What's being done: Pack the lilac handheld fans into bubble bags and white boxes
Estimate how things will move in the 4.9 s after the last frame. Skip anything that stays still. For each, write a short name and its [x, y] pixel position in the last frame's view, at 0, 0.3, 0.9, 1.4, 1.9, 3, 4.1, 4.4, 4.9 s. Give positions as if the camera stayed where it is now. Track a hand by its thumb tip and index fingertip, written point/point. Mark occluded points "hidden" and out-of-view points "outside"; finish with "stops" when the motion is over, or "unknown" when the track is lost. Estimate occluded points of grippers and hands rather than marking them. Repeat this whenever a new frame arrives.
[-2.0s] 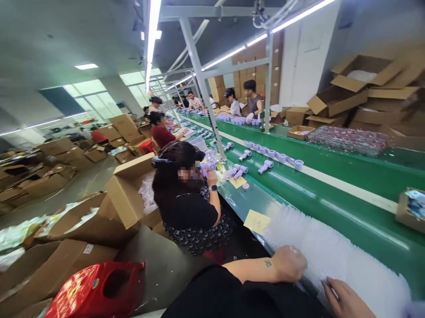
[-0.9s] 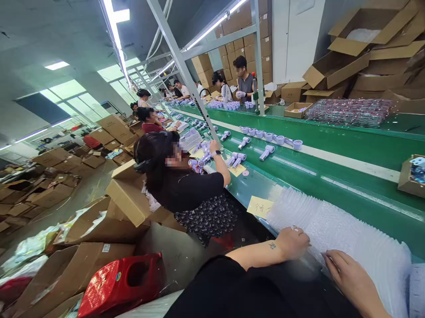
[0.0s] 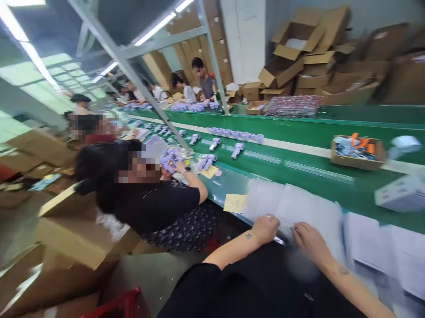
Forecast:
clear bubble bag: [284, 237] [286, 230] [286, 231] [285, 230] [286, 234] [287, 238] [290, 234] [285, 234] [279, 230]
left hand: [278, 227]/[278, 226] [278, 223]/[280, 224] [280, 224]/[279, 226] [281, 224]/[280, 225] [281, 227]/[280, 225] [283, 231]/[281, 230] [279, 225]/[279, 224] [273, 226]/[275, 225] [267, 225]/[269, 225]

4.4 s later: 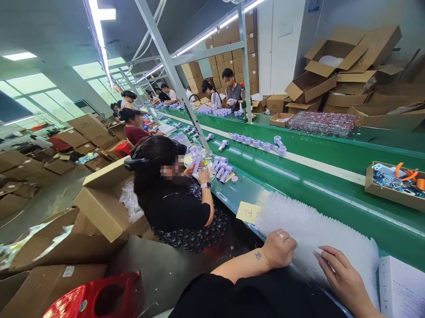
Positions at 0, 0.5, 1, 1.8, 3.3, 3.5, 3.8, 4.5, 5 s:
lilac handheld fan: hidden hidden hidden hidden [265, 203] [268, 201] [269, 202] [272, 223] [324, 256]
clear bubble bag: [305, 258] [299, 252] [295, 245] [285, 241] [235, 227] [228, 222] [226, 217] [260, 193] [293, 199]
left hand: [292, 246]/[293, 245] [285, 244]/[287, 244] [280, 239]/[284, 240] [274, 237]/[276, 238] [226, 230]/[231, 233] [222, 229]/[226, 231] [221, 222]/[224, 224] [259, 204]/[263, 205] [298, 225]/[304, 226]
right hand: [318, 260]/[316, 253] [311, 260]/[307, 252] [263, 175]/[264, 164] [293, 241]/[289, 235] [254, 197]/[262, 193] [253, 202]/[257, 197] [257, 203]/[271, 203] [272, 219]/[274, 206] [321, 245]/[321, 239]

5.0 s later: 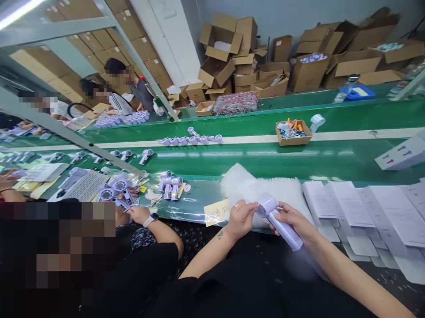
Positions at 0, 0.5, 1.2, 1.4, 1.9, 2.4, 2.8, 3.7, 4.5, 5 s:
lilac handheld fan: [279, 222] [304, 218] [336, 200] [322, 211] [279, 190] [269, 180] [282, 145] [316, 148] [308, 146] [308, 146]
clear bubble bag: [242, 187] [288, 175] [340, 203] [325, 214] [275, 189] [266, 179] [278, 145] [318, 145] [309, 145] [308, 144]
white fan box: [319, 201] [319, 201] [319, 201] [319, 201] [319, 197] [338, 170] [305, 152] [320, 149] [333, 129] [322, 135]
left hand: [254, 209]/[258, 206] [285, 215]/[288, 212] [332, 223]/[323, 182] [321, 210]/[313, 198] [266, 180]/[261, 179] [257, 173]/[252, 172] [269, 144]/[265, 145] [315, 144]/[313, 143] [316, 163]/[315, 157] [278, 202]/[278, 200]
right hand: [274, 215]/[272, 208] [304, 208]/[305, 207] [373, 207]/[362, 212] [347, 205]/[340, 210] [313, 211]/[315, 216] [324, 179]/[317, 180] [306, 158]/[302, 159] [302, 162]/[308, 150] [310, 153]/[316, 141] [313, 151]/[317, 138]

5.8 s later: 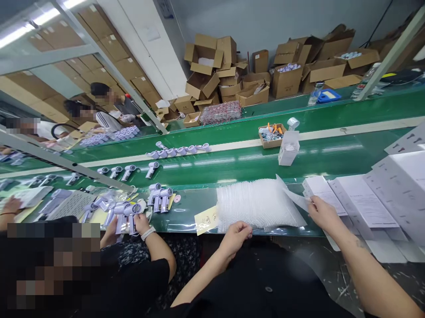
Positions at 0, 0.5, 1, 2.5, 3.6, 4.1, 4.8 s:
clear bubble bag: [292, 194] [272, 195] [260, 197] [243, 226] [248, 218] [202, 243] [181, 239]
lilac handheld fan: hidden hidden hidden hidden [184, 212] [184, 212] [165, 205]
left hand: [253, 227]/[253, 231] [258, 206]/[262, 204] [259, 226]/[259, 224] [254, 228]/[253, 220] [243, 237]/[243, 229] [190, 254]/[197, 253] [177, 246]/[182, 241]
right hand: [307, 203]/[306, 206] [283, 197]/[274, 199] [263, 197]/[263, 185] [247, 244]/[240, 242] [262, 221]/[256, 211] [214, 211]/[214, 207] [197, 203]/[199, 193]

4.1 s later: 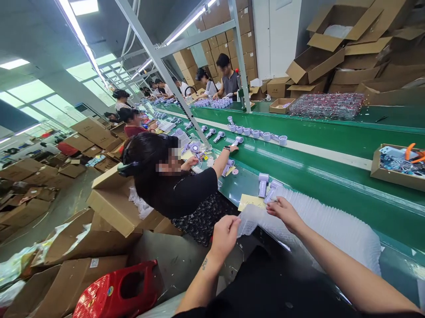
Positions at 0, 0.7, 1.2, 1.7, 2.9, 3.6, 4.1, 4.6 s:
clear bubble bag: [250, 220] [232, 203] [274, 197] [324, 204] outside [347, 187] [397, 174] outside
lilac handheld fan: [263, 185] [239, 173] [265, 201] [363, 241] hidden outside outside outside
white fan box: outside outside outside outside outside [422, 245] [419, 210] [392, 194]
left hand: [239, 220]/[242, 223] [228, 205]/[232, 205] [268, 203]/[271, 205] [305, 231]/[316, 237] outside [335, 171]/[329, 174] [382, 161]/[371, 161] outside
right hand: [269, 202]/[270, 200] [255, 185]/[259, 178] [280, 226]/[288, 206] [333, 247]/[333, 237] outside outside [407, 208]/[416, 212] [398, 193]/[406, 186]

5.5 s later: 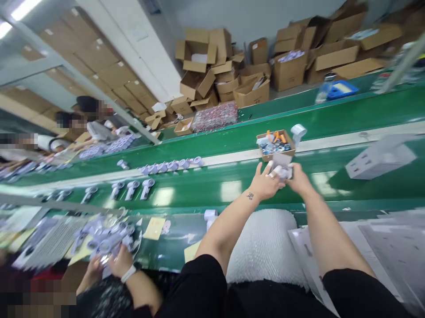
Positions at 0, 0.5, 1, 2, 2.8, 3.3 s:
white fan box: [282, 167] [300, 167] stops
lilac handheld fan: [211, 218] [211, 222] [246, 246] [326, 286] outside outside
clear bubble bag: hidden hidden hidden [273, 238] [260, 258] [257, 247]
left hand: [281, 183]/[279, 176] [212, 234]/[209, 227] [239, 271]/[232, 250] [268, 251]/[270, 248] [253, 276]/[258, 272] [259, 307]/[271, 309]
right hand: [285, 180]/[288, 167] [262, 207]/[262, 197] [248, 276]/[250, 266] [325, 288]/[328, 267] [282, 308]/[275, 290] [288, 315]/[285, 288]

